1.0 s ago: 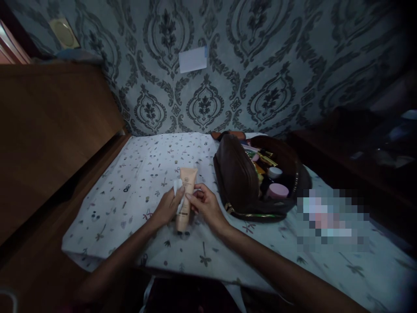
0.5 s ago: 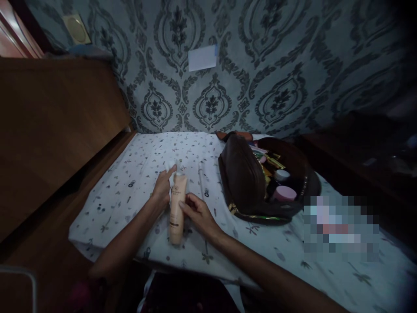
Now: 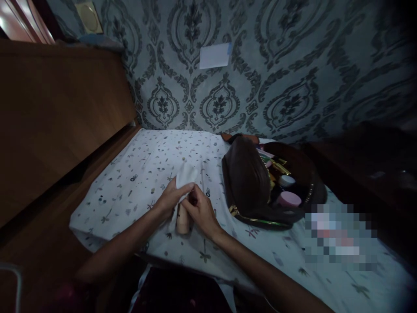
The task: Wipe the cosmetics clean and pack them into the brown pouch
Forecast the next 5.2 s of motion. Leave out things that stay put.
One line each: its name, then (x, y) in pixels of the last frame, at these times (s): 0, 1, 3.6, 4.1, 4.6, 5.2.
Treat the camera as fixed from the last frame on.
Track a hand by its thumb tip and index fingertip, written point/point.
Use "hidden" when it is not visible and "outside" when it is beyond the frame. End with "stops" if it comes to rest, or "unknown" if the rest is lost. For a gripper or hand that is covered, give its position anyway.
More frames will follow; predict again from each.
beige cosmetic tube: (184, 217) (179, 186) (196, 175) (281, 196) (304, 165) (283, 168)
white wipe: (185, 180) (175, 185) (242, 239) (201, 165) hidden hidden
left hand: (195, 183)/(192, 179) (181, 175)/(184, 183) (239, 215)/(240, 216) (202, 164)/(189, 172) (194, 178)/(191, 164) (286, 153)/(283, 150)

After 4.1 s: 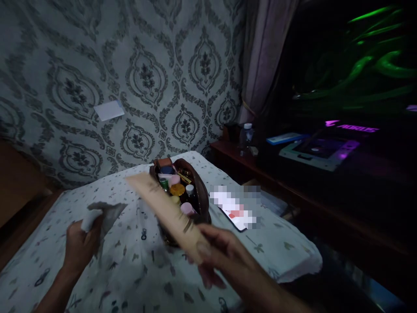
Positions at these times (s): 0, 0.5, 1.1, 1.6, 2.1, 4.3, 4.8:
beige cosmetic tube: (168, 215) (183, 177) (178, 183) (181, 190) stops
brown leather pouch: (183, 198) (183, 198) (183, 198) (181, 208) (182, 206) stops
left hand: (102, 219)/(91, 236) (115, 231)/(113, 214) (160, 178)/(165, 174) (177, 178)/(181, 179) (177, 178)/(179, 180) (159, 159)/(161, 163) (163, 159)/(162, 159)
right hand: (194, 243)/(184, 245) (186, 185)/(192, 194) (182, 191)/(190, 200) (183, 181)/(187, 184) (174, 169)/(173, 169) (158, 168)/(163, 170) (159, 169)/(163, 164)

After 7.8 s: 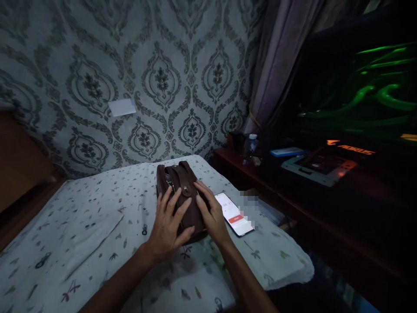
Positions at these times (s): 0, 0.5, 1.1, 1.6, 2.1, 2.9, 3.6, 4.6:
left hand: (191, 225)/(191, 198) (169, 188)/(162, 171) (161, 164)/(161, 167) unknown
right hand: (198, 195)/(193, 183) (185, 194)/(188, 178) (168, 210)/(176, 177) (167, 209)/(175, 179) (169, 209)/(176, 179) (168, 211)/(176, 180) (167, 205)/(182, 178) (168, 206)/(181, 178)

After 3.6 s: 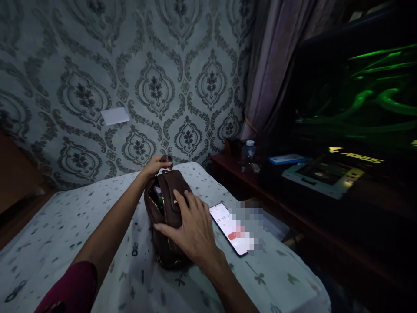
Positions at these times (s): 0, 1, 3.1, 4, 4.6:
left hand: (173, 164)/(170, 167) (158, 168)/(160, 170) (158, 175)/(158, 175) (160, 170)/(158, 173) (159, 176)/(158, 180)
right hand: (156, 223)/(174, 191) (158, 225)/(173, 191) (161, 225)/(179, 194) (170, 224)/(182, 199) (171, 224)/(182, 199)

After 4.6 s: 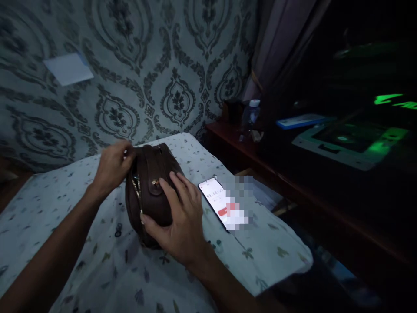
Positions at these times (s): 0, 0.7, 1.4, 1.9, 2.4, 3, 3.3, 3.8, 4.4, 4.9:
brown leather pouch: (152, 191) (154, 195) (152, 196) (154, 196) (154, 197) (152, 199) (158, 199) (155, 200) (155, 199) (158, 195)
left hand: (132, 152)/(133, 157) (159, 139)/(151, 147) (136, 146)/(146, 151) (145, 150)/(155, 146) (130, 152)/(133, 155) (132, 157)/(134, 164) (136, 157)/(140, 162) (141, 160)/(138, 163) (138, 174)/(137, 165) (146, 177)/(140, 164)
right hand: (144, 212)/(159, 180) (150, 207)/(158, 180) (153, 204)/(160, 180) (149, 209)/(158, 180) (144, 217)/(155, 186) (139, 224)/(159, 188) (145, 226)/(168, 187) (153, 221)/(171, 187) (155, 222)/(171, 191) (156, 223)/(165, 192)

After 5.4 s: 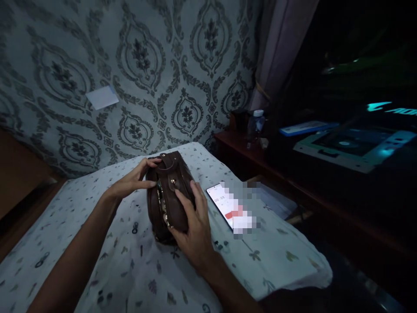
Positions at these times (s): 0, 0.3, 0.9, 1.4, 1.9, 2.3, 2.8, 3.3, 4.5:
right hand: (169, 215)/(175, 190) (170, 215)/(172, 191) (174, 213)/(181, 186) (182, 202)/(187, 178) (187, 195)/(187, 173) (185, 196)/(188, 172) (183, 213)/(185, 187) (179, 218)/(170, 201) (154, 213)/(152, 204)

